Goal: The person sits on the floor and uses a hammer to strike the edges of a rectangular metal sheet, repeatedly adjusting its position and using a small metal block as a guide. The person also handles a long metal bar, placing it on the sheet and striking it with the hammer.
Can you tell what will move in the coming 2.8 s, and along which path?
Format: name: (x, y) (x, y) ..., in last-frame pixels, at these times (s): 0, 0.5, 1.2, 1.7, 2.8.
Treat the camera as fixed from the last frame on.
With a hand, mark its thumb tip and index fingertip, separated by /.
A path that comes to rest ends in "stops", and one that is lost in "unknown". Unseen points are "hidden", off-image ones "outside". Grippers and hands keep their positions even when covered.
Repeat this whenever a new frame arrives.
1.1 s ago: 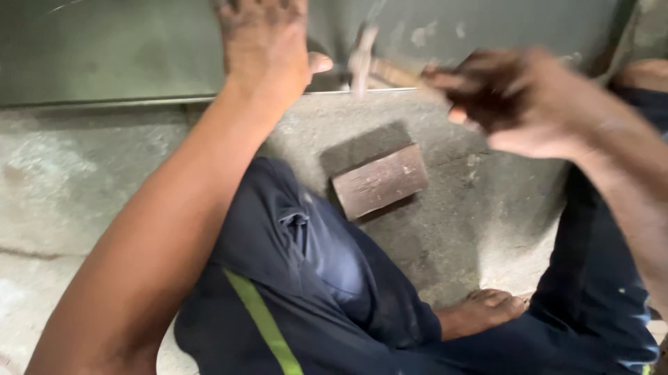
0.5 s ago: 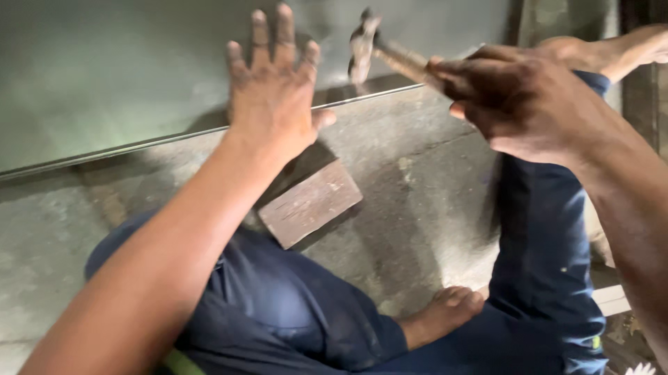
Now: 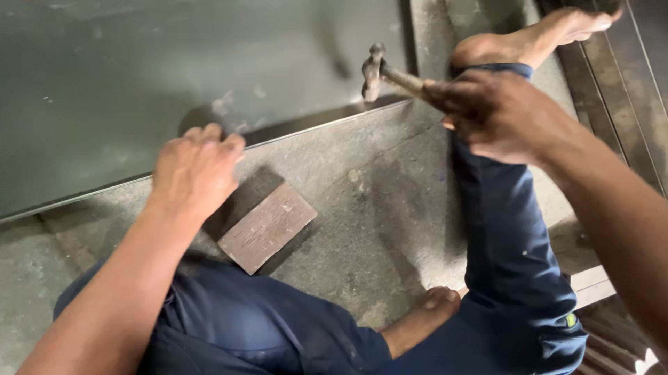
ball-peen hammer with wooden handle: (430, 92) (470, 149) (449, 176) (438, 176) (448, 174)
rectangular gray-green metal sheet with folded edges: (141, 78) (173, 64) (252, 74) (257, 77) (252, 78)
left hand: (225, 160)/(227, 148) (286, 210)/(254, 175) (378, 144)/(371, 139) (372, 143)/(364, 142) (372, 145)/(360, 145)
right hand: (449, 123)/(429, 89) (472, 168)/(471, 134) (453, 175)/(455, 146) (442, 175)/(445, 145) (443, 179)/(444, 151)

